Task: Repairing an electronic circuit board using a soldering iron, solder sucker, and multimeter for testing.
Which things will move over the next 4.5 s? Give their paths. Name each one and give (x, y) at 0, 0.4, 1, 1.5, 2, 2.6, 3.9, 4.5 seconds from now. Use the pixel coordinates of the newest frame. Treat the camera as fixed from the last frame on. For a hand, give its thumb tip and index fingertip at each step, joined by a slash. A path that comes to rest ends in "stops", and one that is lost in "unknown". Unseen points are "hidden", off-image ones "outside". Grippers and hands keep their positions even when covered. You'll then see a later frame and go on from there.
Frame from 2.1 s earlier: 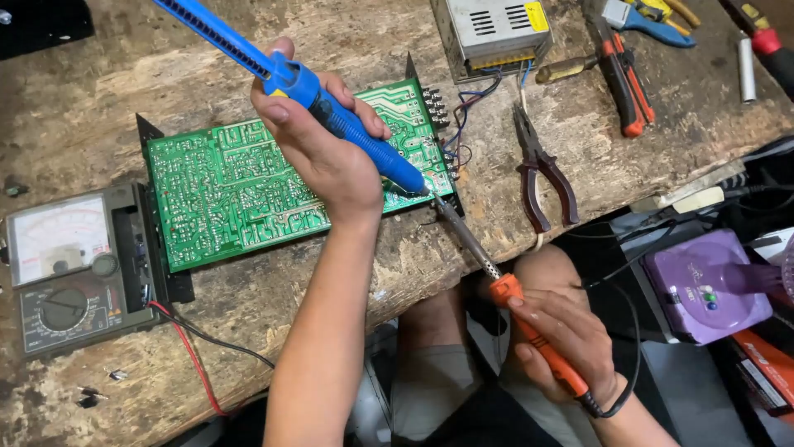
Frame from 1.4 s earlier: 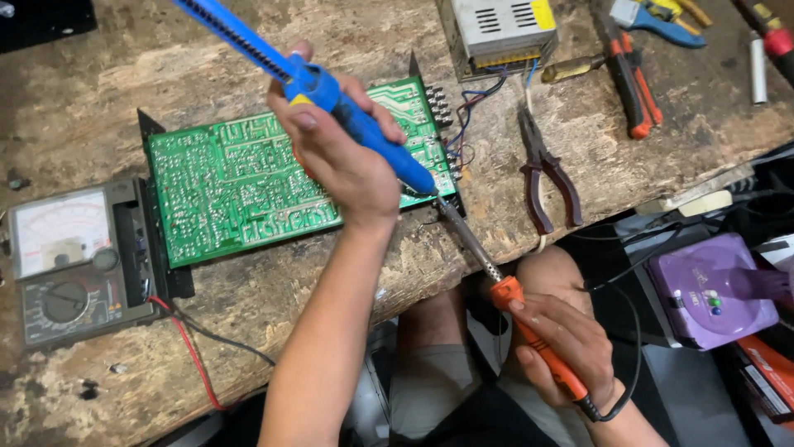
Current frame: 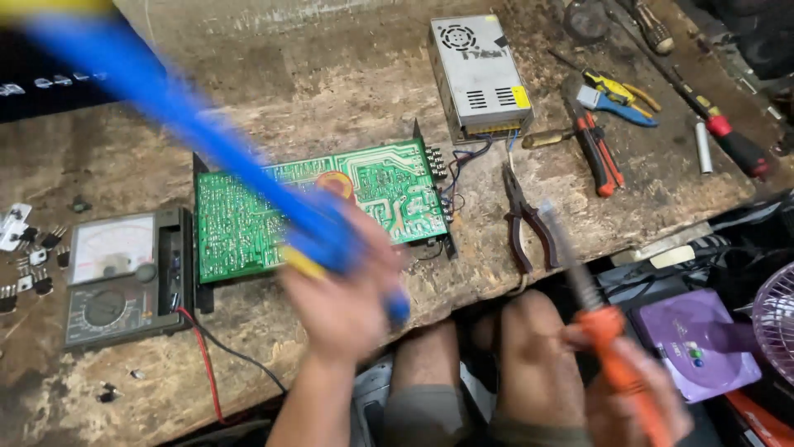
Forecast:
orange soldering iron: (602, 330) (514, 376) (512, 353) (486, 331) (485, 330) (485, 328) (691, 296) (604, 301)
blue solder sucker: (279, 199) outside (300, 149) (361, 145) (366, 141) (377, 135) (550, 406) (471, 382)
left hand: (307, 218)/(320, 202) (472, 430)/(487, 409) (251, 181)/(322, 97) (330, 139)/(370, 134) (336, 144)/(370, 132) (352, 148)/(367, 102) (493, 431)/(504, 395) (459, 438)/(462, 369)
right hand: (610, 383)/(621, 341) (571, 346)/(540, 314) (535, 412)/(527, 368) (496, 379)/(493, 339) (494, 377)/(493, 342) (491, 376)/(490, 340) (741, 342)/(691, 298) (640, 383)/(622, 320)

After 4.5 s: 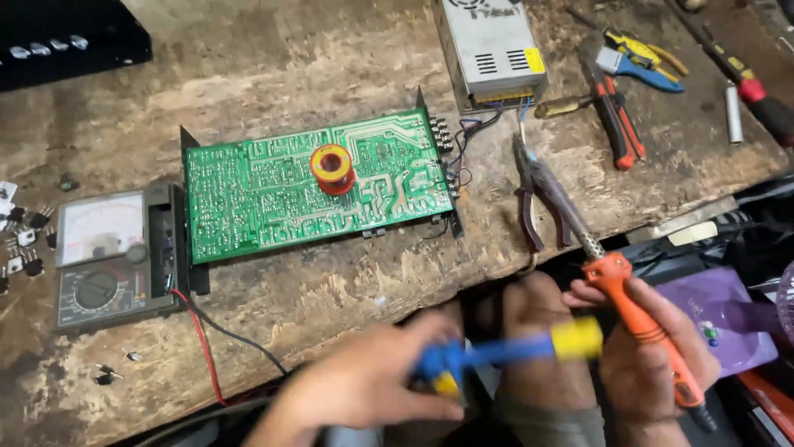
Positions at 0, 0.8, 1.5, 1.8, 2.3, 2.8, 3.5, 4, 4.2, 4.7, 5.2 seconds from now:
orange soldering iron: (609, 274) (492, 308) (494, 304) (491, 306) (492, 306) (603, 296) (765, 155) (728, 291) (698, 294) (652, 307) (520, 312)
blue solder sucker: (465, 358) (309, 125) (308, 132) (308, 131) (307, 138) (404, 265) (732, 108) stops
dark-handled long-nose pliers: (532, 184) (532, 184) (532, 184) (532, 184) (532, 184) (532, 184) (543, 176) (405, 281) (413, 258) (420, 251) (415, 250)
left hand: (454, 413)/(459, 344) (286, 145)/(299, 96) (286, 153)/(303, 101) (288, 154)/(308, 102) (306, 155)/(313, 117) (438, 349)/(496, 273) (574, 205)/(537, 204) (419, 314)/(394, 312) (406, 311)/(402, 298) (416, 298)/(408, 284) (417, 285)/(396, 277)
right hand: (644, 359)/(627, 294) (504, 353)/(503, 315) (508, 354)/(506, 317) (500, 355)/(500, 317) (503, 361)/(504, 319) (586, 301)/(592, 313) (704, 184)/(748, 152) (709, 334)/(726, 303) (687, 346)/(700, 307) (668, 385)/(659, 322) (542, 361)/(530, 324)

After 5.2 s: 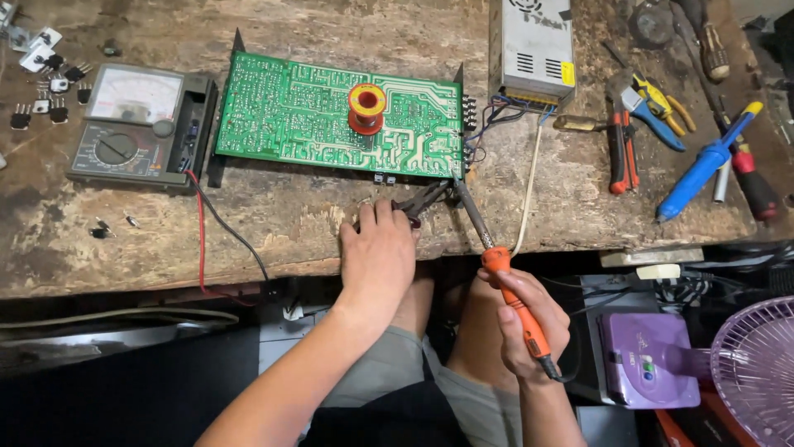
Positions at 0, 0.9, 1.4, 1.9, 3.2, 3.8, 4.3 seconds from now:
orange soldering iron: (498, 263) (496, 266) (492, 265) (492, 263) (481, 267) stops
left hand: (410, 232)/(392, 221) (391, 224)/(381, 205) (391, 221)/(379, 200) (388, 218)/(378, 201) (397, 223)/(380, 199) (389, 217)/(367, 204) (389, 214)/(367, 206)
right hand: (505, 307)/(503, 276) (505, 311)/(502, 275) (500, 308)/(498, 276) (501, 306)/(498, 275) (477, 308)/(476, 280) stops

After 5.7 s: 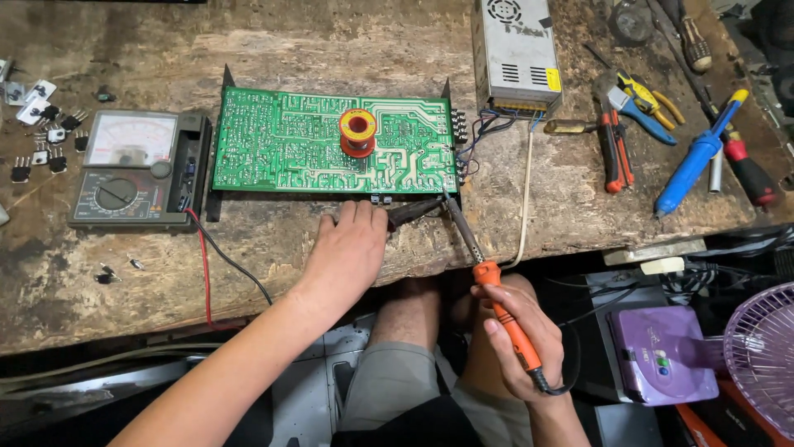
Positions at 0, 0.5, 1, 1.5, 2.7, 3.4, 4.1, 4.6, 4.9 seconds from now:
left hand: (362, 237)/(377, 208) (357, 246)/(372, 210) (363, 248)/(382, 215) (368, 240)/(379, 218) (394, 234)/(374, 224) (360, 242)/(370, 232) (374, 245)/(373, 233) (370, 243)/(368, 231) (375, 237)/(376, 231)

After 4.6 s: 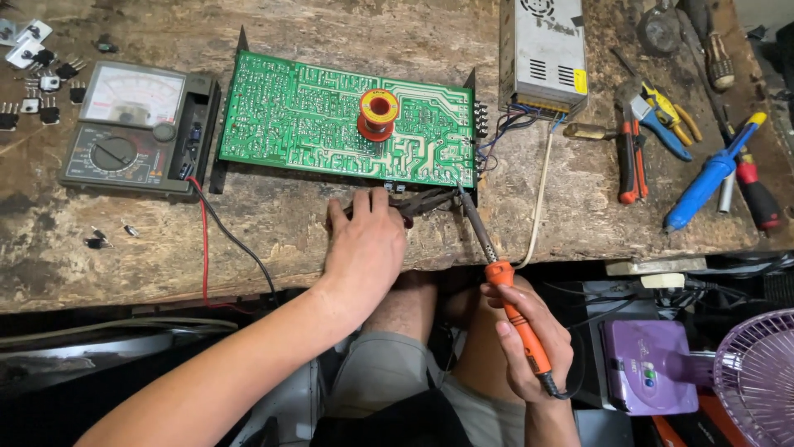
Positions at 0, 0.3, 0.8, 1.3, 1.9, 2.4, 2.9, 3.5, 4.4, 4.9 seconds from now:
left hand: (382, 232)/(380, 218) (388, 226)/(388, 219) (383, 217)/(384, 212) (381, 216)/(381, 211) (384, 216)/(383, 212) (381, 209)/(379, 215) (383, 216)/(381, 216) (372, 227)/(381, 203) (382, 225)/(380, 226) (396, 228)/(377, 226)
right hand: (503, 322)/(501, 288) (503, 323)/(502, 289) (498, 324)/(499, 292) (502, 329)/(505, 293) (485, 327)/(490, 293) (496, 328)/(497, 293) (496, 326)/(498, 292) (500, 328)/(503, 292) (495, 325)/(495, 290) (491, 327)/(494, 294)

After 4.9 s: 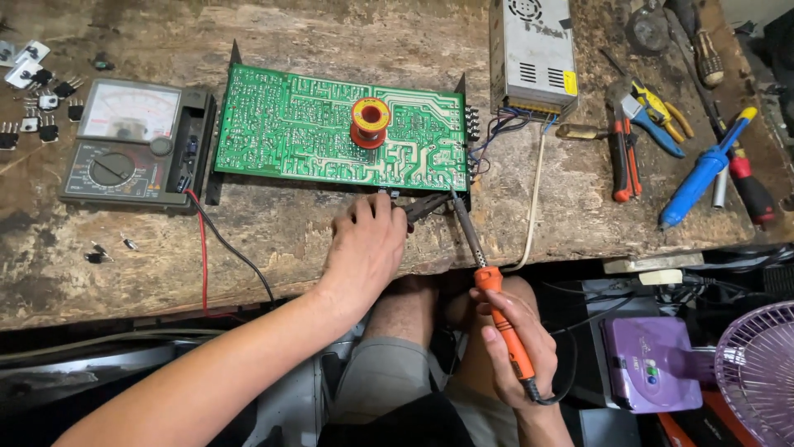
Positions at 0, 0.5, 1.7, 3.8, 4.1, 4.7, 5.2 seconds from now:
orange soldering iron: (489, 282) (489, 281) (507, 296) outside hidden hidden hidden
dark-handled long-nose pliers: (417, 210) (420, 214) (379, 251) hidden (309, 292) (460, 232) (458, 233)
left hand: (391, 233)/(373, 231) (415, 237)/(384, 238) (382, 263)/(352, 278) unknown
right hand: (488, 328)/(490, 294) (488, 328)/(491, 294) (512, 348)/(510, 309) outside (539, 197)/(498, 185) (463, 245)/(434, 233) (460, 247)/(431, 237)

